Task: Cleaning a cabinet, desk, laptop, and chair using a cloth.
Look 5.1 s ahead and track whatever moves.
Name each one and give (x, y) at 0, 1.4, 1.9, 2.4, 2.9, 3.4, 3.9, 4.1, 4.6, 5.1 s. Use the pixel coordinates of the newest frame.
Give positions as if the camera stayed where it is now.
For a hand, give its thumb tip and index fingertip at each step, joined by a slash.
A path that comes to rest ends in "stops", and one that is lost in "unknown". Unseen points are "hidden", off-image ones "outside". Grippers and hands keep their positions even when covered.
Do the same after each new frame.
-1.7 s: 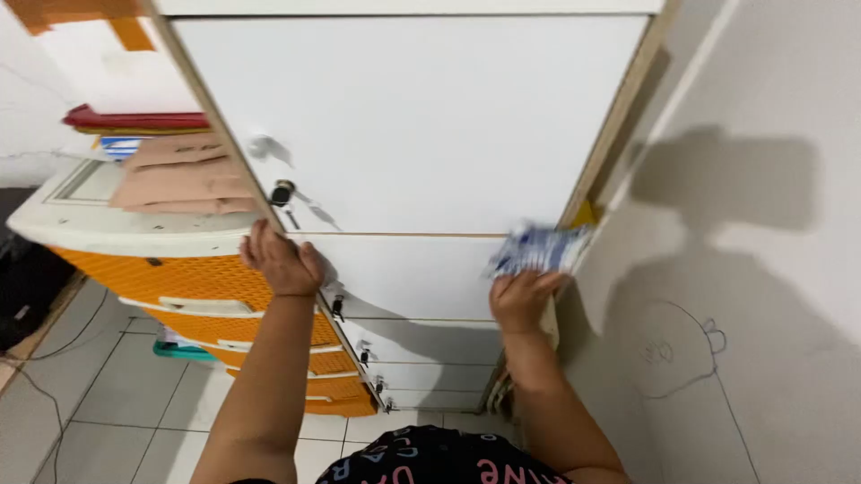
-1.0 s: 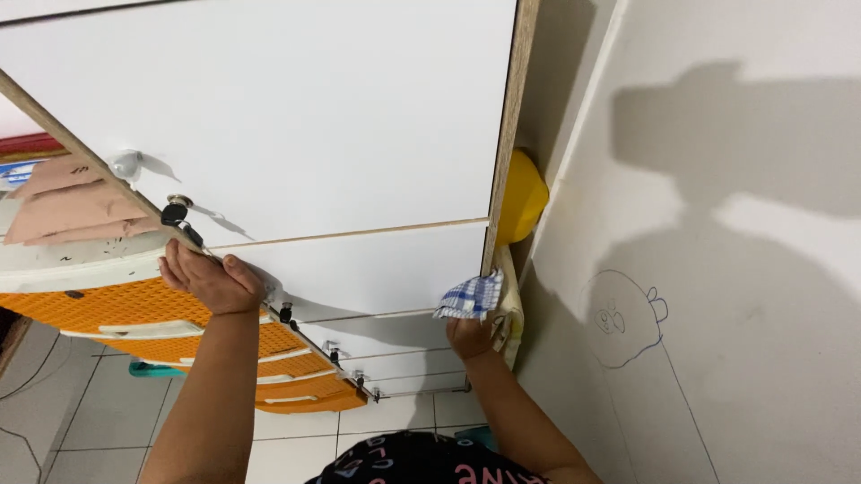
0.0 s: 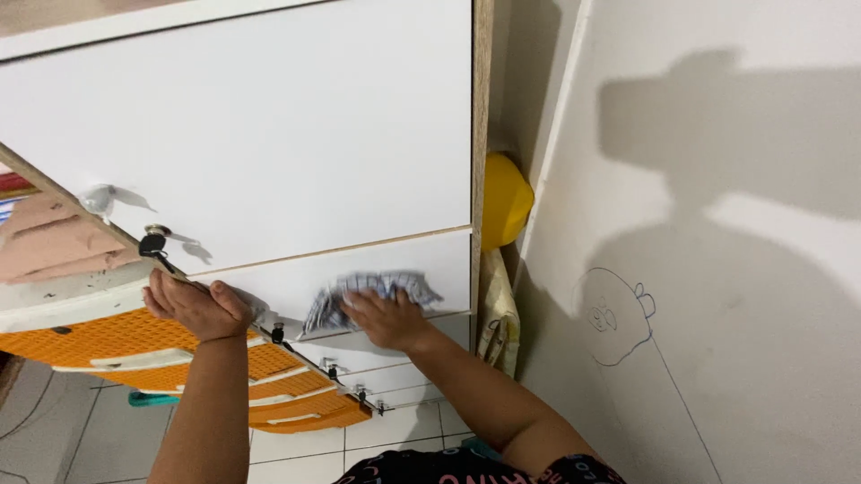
blue and white checked cloth: (366, 296) (340, 383) (456, 426) (304, 445) (373, 348) (346, 378) (385, 353) (502, 408) (422, 369) (461, 426)
left hand: (216, 278)/(172, 264) (231, 326)/(196, 290) (245, 347)/(214, 308) (251, 355)/(226, 312) (265, 345)/(238, 311) (263, 347)/(241, 309) (272, 338)/(246, 299) (264, 332)/(238, 292) (254, 405)/(211, 376) (380, 480)/(394, 454)
right hand: (364, 306)/(356, 294) (320, 390)/(295, 365) (423, 403)/(442, 408) (313, 372)/outside (360, 318)/(307, 328) (314, 373)/(289, 360) (361, 361)/(352, 343) (455, 394)/(473, 393) (412, 387)/(398, 368) (440, 434)/(433, 419)

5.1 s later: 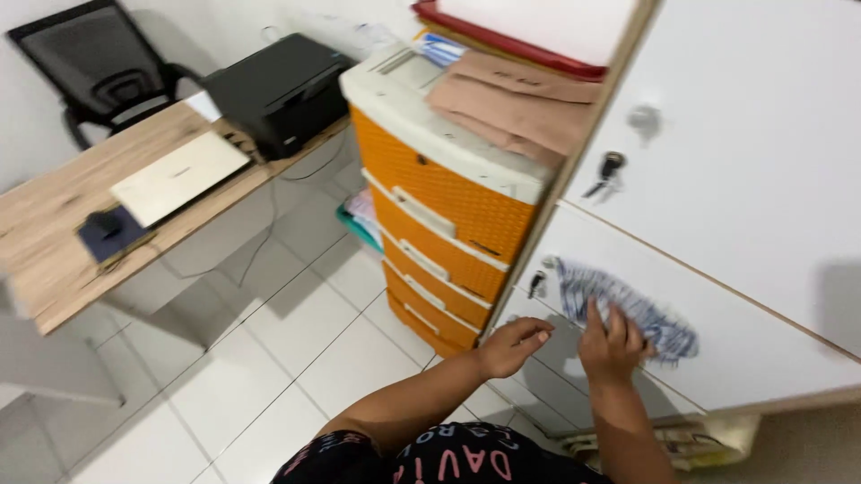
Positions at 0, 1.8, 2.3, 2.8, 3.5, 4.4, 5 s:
blue and white checked cloth: (624, 309) (389, 218) (362, 187) (397, 178) (380, 172) (591, 258) (672, 294)
left hand: (545, 337)/(550, 329) (422, 234)/(416, 221) (392, 197)/(379, 195) (437, 189)/(438, 181) (411, 180)/(403, 174) (604, 320)/(615, 289) (630, 346)/(637, 327)

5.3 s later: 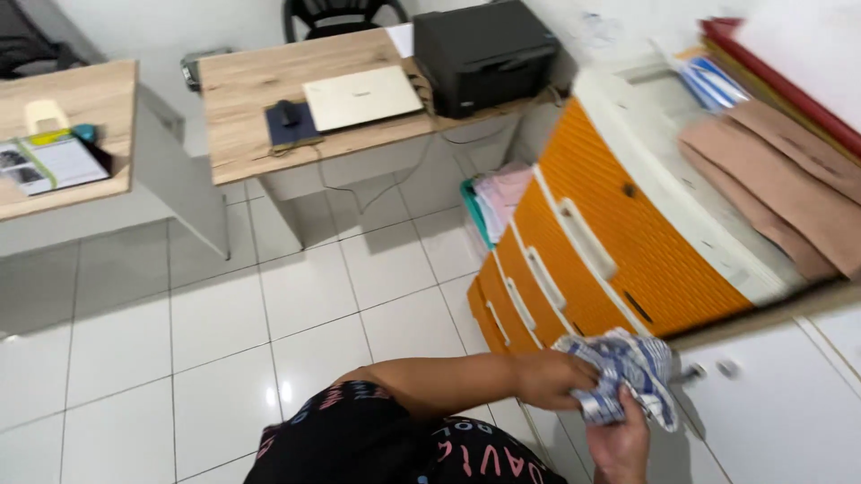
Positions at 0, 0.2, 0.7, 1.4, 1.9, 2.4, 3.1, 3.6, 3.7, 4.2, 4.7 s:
blue and white checked cloth: (622, 374) (529, 311) (349, 225) (448, 121) (418, 82) (371, 86) (384, 67) (336, 73) (341, 66) (293, 71) (426, 60)
left hand: (574, 415)/(586, 402) (474, 337)/(483, 325) (328, 236)/(344, 242) (341, 177)/(343, 183) (298, 130)/(281, 123) (300, 127)/(282, 118) (293, 122)/(277, 112) (297, 125)/(281, 116) stops
right hand: (629, 390)/(617, 372) (538, 331)/(542, 312) (332, 239)/(340, 223) (433, 134)/(446, 121) (415, 94)/(420, 85) (384, 86)/(381, 84) (367, 79)/(374, 72) (326, 87)/(327, 84) (323, 79)/(328, 74) (284, 84)/(283, 72) (409, 74)/(417, 63)

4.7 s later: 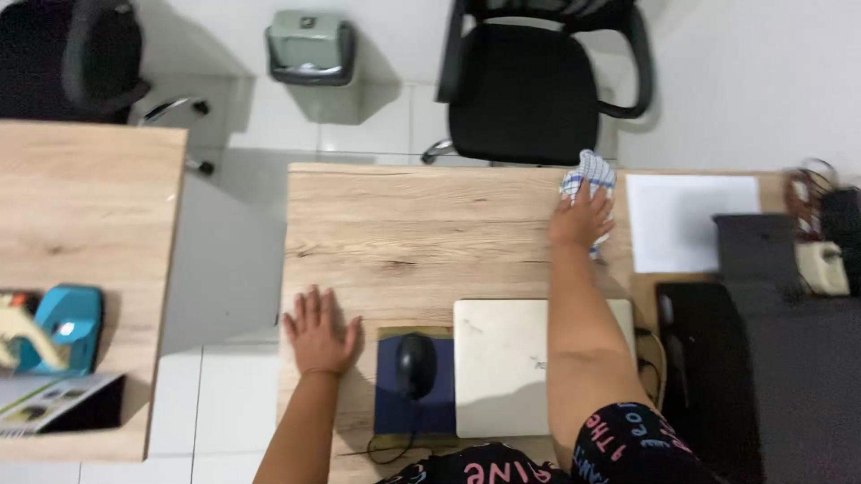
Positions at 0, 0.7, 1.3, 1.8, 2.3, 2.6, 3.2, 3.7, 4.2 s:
blue and white checked cloth: (589, 186) (594, 205) (566, 222) (215, 387) (401, 326) (560, 348) (527, 246) (571, 251) (610, 338)
dark blue mouse pad: (416, 384) (416, 384) (416, 384) (311, 422) (339, 433) (372, 380) outside stops
black wired mouse: (416, 364) (416, 364) (416, 364) (306, 406) (347, 396) (389, 337) (452, 311) stops
left hand: (357, 318)/(327, 288) (369, 318)/(336, 290) (341, 328)/(312, 298) (224, 412)/(201, 386) (328, 472)/(327, 413) (377, 380)/(368, 330) (429, 364)/(427, 325) (457, 370)/(451, 323) (413, 390)/(410, 341)
right hand: (552, 200)/(572, 180) (550, 216)/(575, 195) (517, 233)/(546, 212) (222, 422)/(205, 390) (396, 351)/(412, 318) (536, 357)/(560, 341) (499, 274)/(519, 254) (534, 279)/(553, 254) (560, 366)/(575, 341)

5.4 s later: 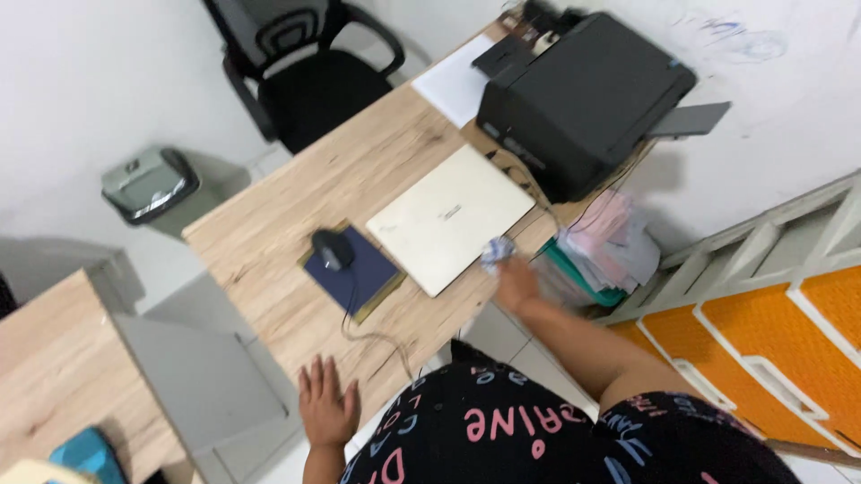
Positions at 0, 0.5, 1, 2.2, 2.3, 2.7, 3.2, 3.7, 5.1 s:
blue and white checked cloth: (498, 251) (570, 174) (634, 76) (602, 194) (621, 161) (594, 100) (579, 196) (591, 256) (683, 136)
left hand: (354, 381)/(331, 356) (395, 342)/(380, 323) (622, 233)/(617, 198) (630, 254)/(606, 193) (634, 253)/(607, 190) (627, 262)/(591, 217) (530, 288)/(509, 257) (520, 303)/(504, 257) (675, 241)/(676, 195)
right hand: (502, 279)/(496, 269) (581, 210)/(579, 187) (611, 119)/(622, 84) (636, 209)/(615, 201) (651, 182)/(636, 168) (605, 146)/(593, 114) (577, 223)/(572, 201) (598, 266)/(590, 261) (682, 158)/(693, 133)

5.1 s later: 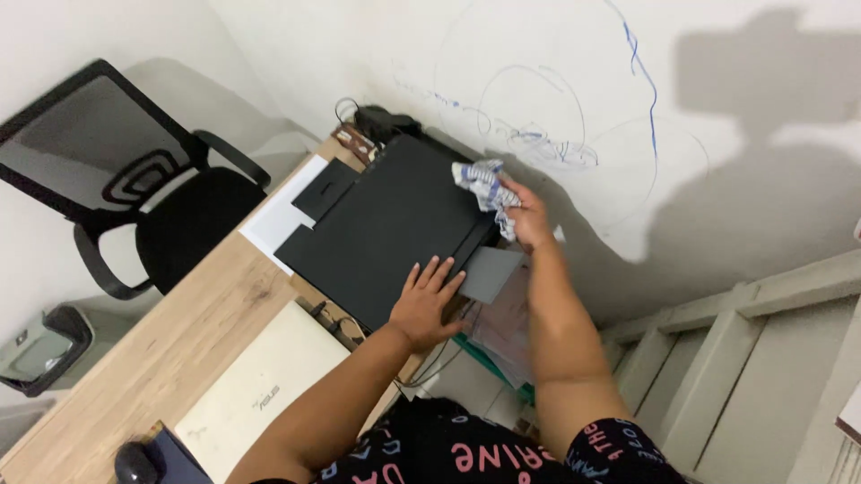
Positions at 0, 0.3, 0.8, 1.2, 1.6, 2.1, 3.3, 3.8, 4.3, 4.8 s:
blue and white checked cloth: (490, 191) (479, 185) (513, 143) (409, 211) (400, 238) (425, 211) (383, 357) (364, 379) (318, 368) (247, 395)
left hand: (464, 329)/(460, 274) (469, 332)/(461, 270) (502, 305)/(491, 265) (516, 323)/(492, 262) (511, 326)/(489, 270) (394, 363)/(387, 344) (394, 393)/(391, 364) (377, 409)/(369, 381) (352, 389)/(339, 370) (293, 399)/(273, 388)
right hand: (502, 213)/(497, 186) (502, 201)/(486, 181) (505, 163)/(499, 134) (404, 226)/(397, 205) (401, 246)/(388, 241) (424, 250)/(427, 224) (438, 364)/(419, 341) (419, 368)/(389, 350) (413, 367)/(381, 351) (359, 378)/(335, 363)

